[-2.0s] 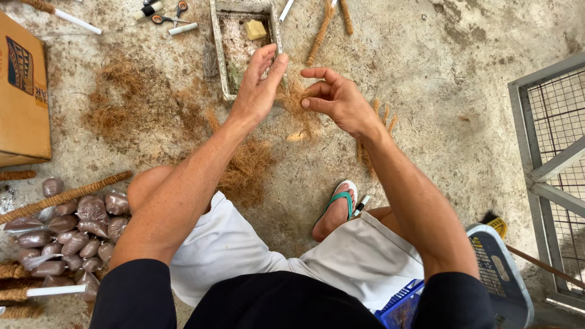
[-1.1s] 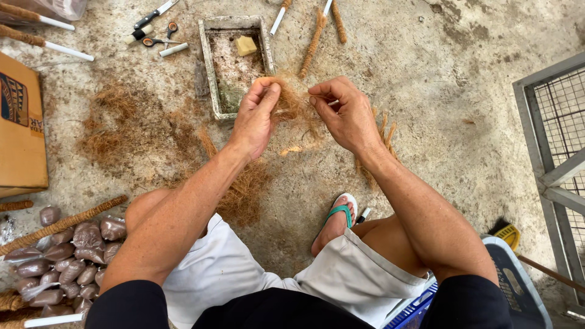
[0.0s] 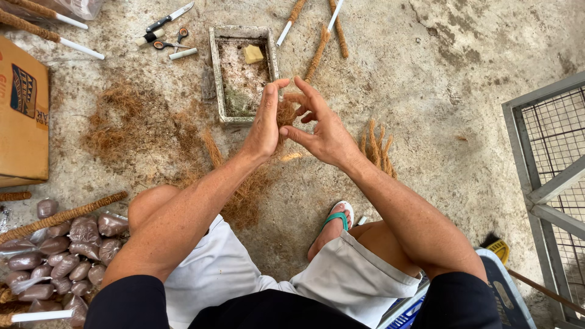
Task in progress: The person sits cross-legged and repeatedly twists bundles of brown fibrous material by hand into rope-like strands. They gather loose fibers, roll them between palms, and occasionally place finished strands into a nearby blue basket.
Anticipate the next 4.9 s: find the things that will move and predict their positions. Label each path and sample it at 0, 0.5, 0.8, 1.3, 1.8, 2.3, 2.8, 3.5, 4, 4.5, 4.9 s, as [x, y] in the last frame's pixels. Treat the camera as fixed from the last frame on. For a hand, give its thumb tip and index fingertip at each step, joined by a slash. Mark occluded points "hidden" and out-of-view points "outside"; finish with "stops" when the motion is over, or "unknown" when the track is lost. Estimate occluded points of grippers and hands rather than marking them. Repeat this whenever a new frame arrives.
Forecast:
short brown coir fiber bundle: [285, 113] [301, 122] [302, 119] [302, 123] [290, 112] [308, 103] [275, 123] hidden hidden [313, 118] [279, 90]
left hand: [265, 90]/[287, 80] [314, 137]/[311, 104] [310, 132]/[309, 129] [306, 133]/[307, 130] [297, 119]/[299, 104] [290, 112]/[278, 79] [259, 88]/[276, 76] [261, 95]/[267, 70] [301, 131]/[307, 99] [310, 129]/[315, 118] [277, 88]/[276, 81]
right hand: [283, 133]/[297, 79] [305, 122]/[304, 118] [317, 104]/[314, 97] [305, 130]/[300, 119] [301, 121]/[314, 80] [312, 105]/[304, 95] [280, 124]/[271, 110] [282, 118]/[277, 89] [329, 75]/[321, 47] [338, 77]/[326, 54] [281, 110]/[285, 83]

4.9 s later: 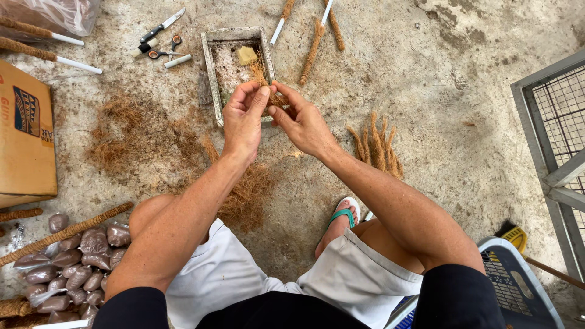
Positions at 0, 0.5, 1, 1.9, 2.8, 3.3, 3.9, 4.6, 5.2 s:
short brown coir fiber bundle: [269, 91] [255, 114] [286, 102] [286, 107] [310, 118] [267, 99] [262, 105] [296, 104] [367, 96]
left hand: [266, 90]/[264, 82] [236, 83]/[248, 68] [277, 121]/[291, 91] [268, 103]/[271, 89] [311, 136]/[313, 113] [267, 93]/[261, 75] [239, 91]/[251, 76] [295, 117]/[298, 105] [271, 109]/[259, 90]
right hand: [271, 111]/[275, 84] [260, 130]/[250, 117] [308, 77]/[299, 58] [286, 86]/[281, 77] [339, 66]/[332, 45] [275, 111]/[273, 91] [273, 121]/[267, 102] [316, 73]/[299, 71] [361, 90]/[363, 85]

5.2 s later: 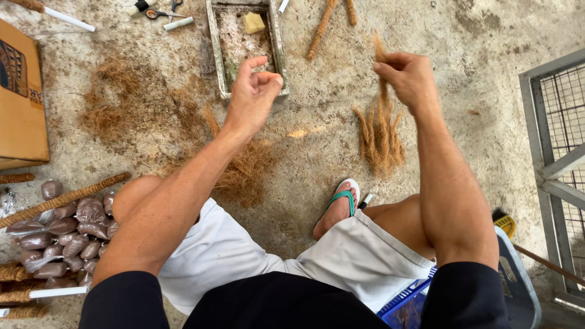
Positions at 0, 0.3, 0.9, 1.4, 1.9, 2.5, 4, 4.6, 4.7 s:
short brown coir fiber bundle: [382, 75] [379, 125] hidden hidden hidden hidden hidden hidden hidden
long brown coir fiber bundle: [213, 123] [213, 123] hidden hidden [211, 140] [177, 118] [382, 111] [389, 120] [389, 124]
left hand: [280, 82]/[268, 59] [269, 87]/[259, 64] [255, 76]/[242, 54] [239, 72]/[225, 50] [236, 68]/[224, 50] [233, 45]/[237, 54] [328, 123]/[331, 102] [328, 120]/[322, 103] [328, 123]/[324, 107]
right hand: [377, 68]/[379, 62] [402, 88]/[418, 87] [311, 160]/[311, 146] [235, 175]/[230, 171] [249, 146]/[249, 143] [298, 110]/[296, 67] [329, 102]/[330, 90] [346, 87]/[347, 80] [345, 87]/[345, 83]

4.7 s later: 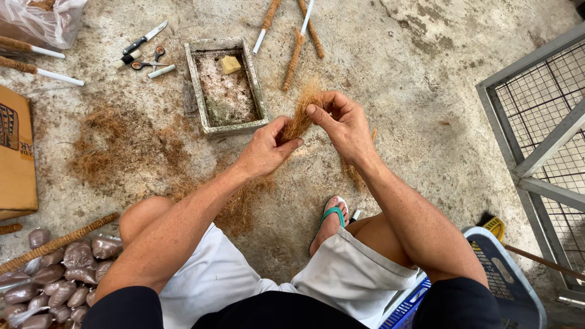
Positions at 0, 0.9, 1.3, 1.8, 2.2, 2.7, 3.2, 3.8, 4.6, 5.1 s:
long brown coir fiber bundle: [301, 116] [306, 117] [300, 117] [301, 115] [274, 130] [269, 120] [277, 115] [273, 140] [265, 142] [275, 138]
left hand: [302, 142]/[298, 129] [299, 144]/[295, 139] [291, 142]/[285, 142] [293, 133]/[289, 101] [281, 120]/[287, 111] [275, 116]/[277, 107] [280, 126]/[277, 110] [247, 101]/[254, 87] [238, 98]/[249, 88] [230, 90]/[252, 86]
right hand: [310, 109]/[311, 107] [329, 96]/[329, 86] [319, 103]/[315, 99] [315, 106]/[306, 101] [299, 115]/[298, 95] [297, 113]/[301, 93] [282, 128]/[299, 87] [278, 132]/[266, 122] [258, 136]/[253, 111] [275, 116]/[272, 107]

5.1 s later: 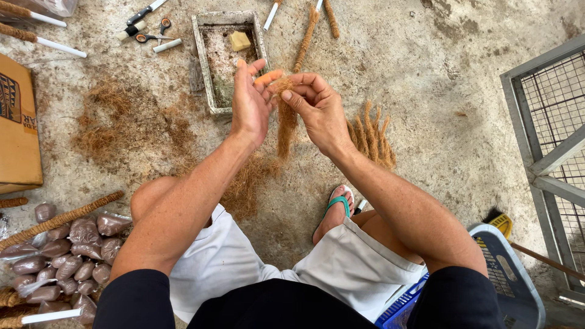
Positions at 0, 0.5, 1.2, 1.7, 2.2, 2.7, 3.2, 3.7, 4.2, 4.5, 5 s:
long brown coir fiber bundle: [286, 119] [266, 112] [306, 112] [309, 140] [280, 95] [266, 98] [308, 106] [294, 96] [269, 80] [255, 87] [303, 100]
left hand: [239, 65]/[263, 62] [247, 74]/[257, 64] [311, 128]/[308, 93] [307, 112]/[318, 100] [262, 72]/[270, 57] [244, 74]/[258, 51] [306, 119]/[309, 93] [291, 92]/[297, 80] [246, 68]/[258, 56] [239, 76]/[261, 61] [305, 117]/[310, 91]
right hand: [287, 96]/[284, 86] [268, 124]/[268, 98] [332, 62]/[336, 34] [334, 56]/[325, 39] [277, 99]/[274, 91] [277, 111]/[272, 87] [335, 61]/[330, 38] [306, 67]/[303, 54] [278, 105]/[274, 96] [265, 114]/[261, 88] [327, 64]/[321, 45]

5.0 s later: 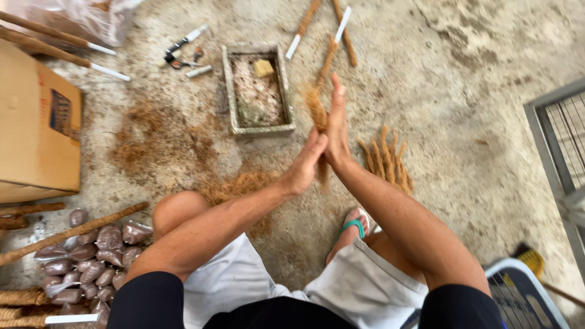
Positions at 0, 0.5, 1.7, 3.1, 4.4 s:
long brown coir fiber bundle: [319, 123] [295, 113] [307, 112] [287, 96] [278, 89]
left hand: [321, 139]/[326, 116] [295, 119]/[300, 115] [296, 137]/[312, 109] [263, 96]/[272, 82] [289, 112]/[285, 101]
right hand: [341, 92]/[337, 75] [305, 103]/[301, 93] [323, 98]/[318, 77] [287, 128]/[280, 112] [300, 116]/[295, 105]

